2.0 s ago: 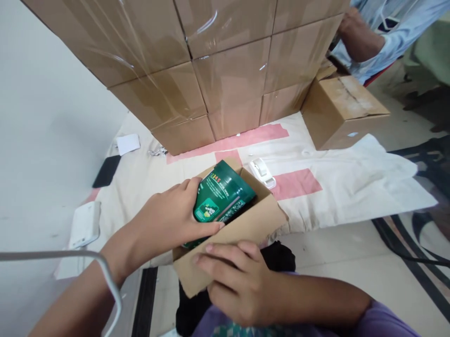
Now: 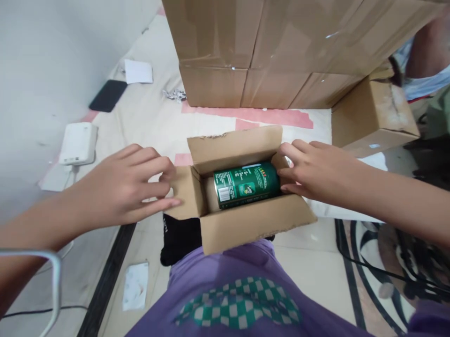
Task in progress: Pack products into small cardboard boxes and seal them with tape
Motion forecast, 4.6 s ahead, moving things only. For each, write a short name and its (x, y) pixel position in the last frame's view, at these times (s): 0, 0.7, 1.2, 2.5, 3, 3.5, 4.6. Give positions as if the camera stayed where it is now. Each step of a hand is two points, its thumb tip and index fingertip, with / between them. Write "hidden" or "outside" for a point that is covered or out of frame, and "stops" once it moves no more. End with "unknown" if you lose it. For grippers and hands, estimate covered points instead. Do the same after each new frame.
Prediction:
green canister: (245, 184) (245, 184) (245, 184) (245, 184) (228, 140) (226, 137) hidden
small cardboard box: (243, 192) (247, 191) (242, 191) (238, 195) (232, 149) (230, 141) (228, 114)
left hand: (176, 201)/(164, 195) (211, 201)/(206, 198) (218, 195)/(224, 164) (179, 187)/(179, 179) (190, 134)/(198, 128) (190, 114)/(200, 117) (227, 131)/(235, 111)
right hand: (281, 182)/(290, 176) (283, 182)/(282, 176) (284, 178)/(280, 173) (289, 182)/(271, 178) (283, 137)/(261, 135) (262, 137)/(277, 118) (274, 126)/(284, 106)

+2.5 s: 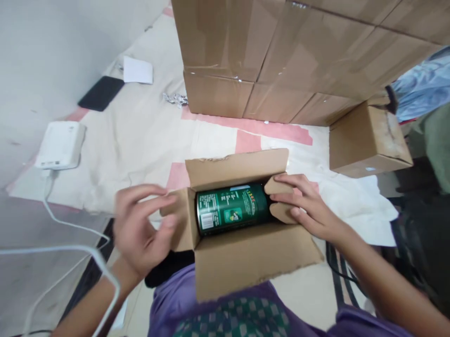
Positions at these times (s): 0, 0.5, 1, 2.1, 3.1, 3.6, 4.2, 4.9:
green canister: (233, 207) (231, 155) (229, 151) hidden hidden hidden hidden hidden
small cardboard box: (239, 220) (233, 165) (232, 156) (231, 128) (222, 128) stops
left hand: (176, 214)/(177, 204) (191, 149)/(199, 142) (192, 126)/(202, 130) (229, 146)/(240, 128) (278, 192)/(293, 175) (282, 191)/(294, 158) (280, 186)/(291, 155) (278, 188)/(289, 158)
right hand: (293, 209)/(273, 201) (288, 160)/(265, 154) (265, 156)/(280, 136) (279, 147)/(290, 127) (313, 152)/(295, 158) (299, 165)/(294, 162) (292, 179)/(296, 174) (296, 194)/(291, 197)

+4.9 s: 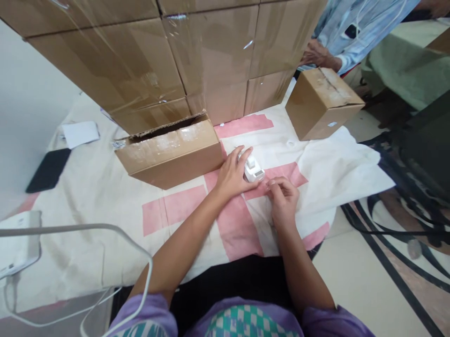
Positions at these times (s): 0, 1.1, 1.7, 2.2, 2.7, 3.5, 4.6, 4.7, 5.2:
left hand: (257, 181)/(251, 149) (259, 184)/(253, 152) (258, 180)/(254, 154) (260, 177)/(250, 151) (260, 178)/(251, 151) (260, 180)/(253, 153) (254, 167)/(241, 146) (251, 166)/(241, 148) (261, 183)/(264, 178)
right hand: (270, 181)/(268, 187) (273, 181)/(264, 177) (271, 183)/(263, 179) (267, 182)/(261, 179) (269, 181)/(262, 179) (270, 183)/(263, 181) (269, 183)/(264, 181) stops

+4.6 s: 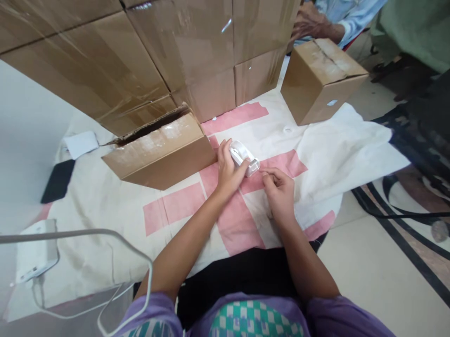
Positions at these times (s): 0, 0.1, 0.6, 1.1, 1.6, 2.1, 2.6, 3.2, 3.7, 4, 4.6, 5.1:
small cardboard box: (160, 150) (160, 150) (160, 150) (160, 150) (160, 150) (160, 150) (160, 150) (160, 150) (160, 150) (160, 150) (163, 151) (166, 157)
strip of clear tape: (262, 171) (261, 171) (261, 175) (264, 176) (261, 176) hidden hidden hidden hidden hidden (171, 117) (164, 127)
left hand: (247, 159)/(232, 139) (244, 159)/(232, 141) (255, 176)/(258, 170) (254, 180)/(248, 151) (258, 197)/(241, 152) (303, 171)/(307, 175) (298, 175)/(299, 183) (291, 172)/(299, 182) (302, 178)/(298, 184) (236, 143)/(243, 142) (165, 126)/(168, 115) (153, 133)/(161, 124)
right hand: (263, 174)/(258, 173) (263, 175)/(259, 173) (265, 174)/(260, 172) (268, 176)/(262, 174) (268, 176)/(261, 174) (268, 178)/(267, 178) (270, 178)/(271, 175) (270, 179)/(267, 175) (270, 181)/(272, 174) (235, 169)/(235, 162) (172, 114)/(177, 101) (164, 113)/(164, 102)

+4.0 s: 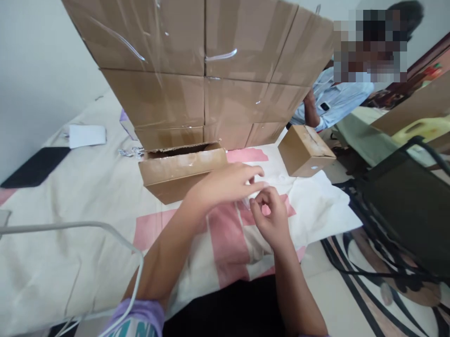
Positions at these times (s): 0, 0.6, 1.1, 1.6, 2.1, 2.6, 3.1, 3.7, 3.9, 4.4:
small cardboard box: (181, 171) (188, 169) (190, 175) (184, 183) stops
strip of clear tape: hidden (217, 149) (199, 151) (193, 149) (193, 149) (194, 147) (188, 143) (184, 139) (184, 138) (187, 138)
left hand: (264, 183)/(263, 181) (200, 151)/(199, 142) (189, 154)/(192, 146) (189, 164)/(184, 144) (192, 158)/(190, 142) (196, 158)/(195, 140) (189, 146)/(187, 134) (176, 135)/(180, 126) (173, 131)/(180, 125) (189, 142)/(188, 137)
right hand: (252, 201)/(254, 195) (221, 149)/(225, 140) (206, 142)/(206, 134) (201, 138)/(194, 130) (198, 141)/(191, 131) (197, 136)/(192, 126) (188, 137)/(184, 129) (188, 136)/(184, 128) (189, 138)/(184, 132) (190, 142)/(185, 136)

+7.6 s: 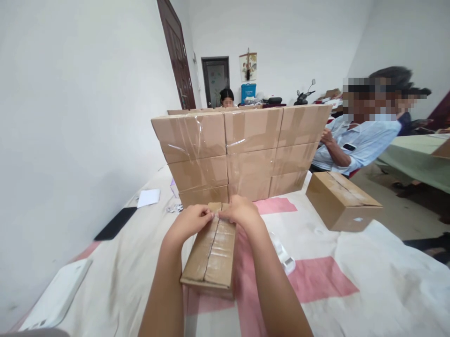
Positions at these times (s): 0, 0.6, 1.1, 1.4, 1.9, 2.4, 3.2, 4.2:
left hand: (213, 215)/(207, 223) (216, 215)/(206, 223) (215, 214)/(205, 222) (212, 211)/(206, 219) (212, 215)/(208, 222) (212, 214)/(206, 224) (213, 208)/(205, 213) (213, 216)/(202, 223)
right hand: (220, 216)/(228, 212) (219, 216)/(228, 216) (220, 209)/(231, 213) (223, 213)/(227, 210) (223, 218)/(231, 226) (235, 210)/(234, 209) (228, 221)/(221, 212) (231, 225)/(238, 231)

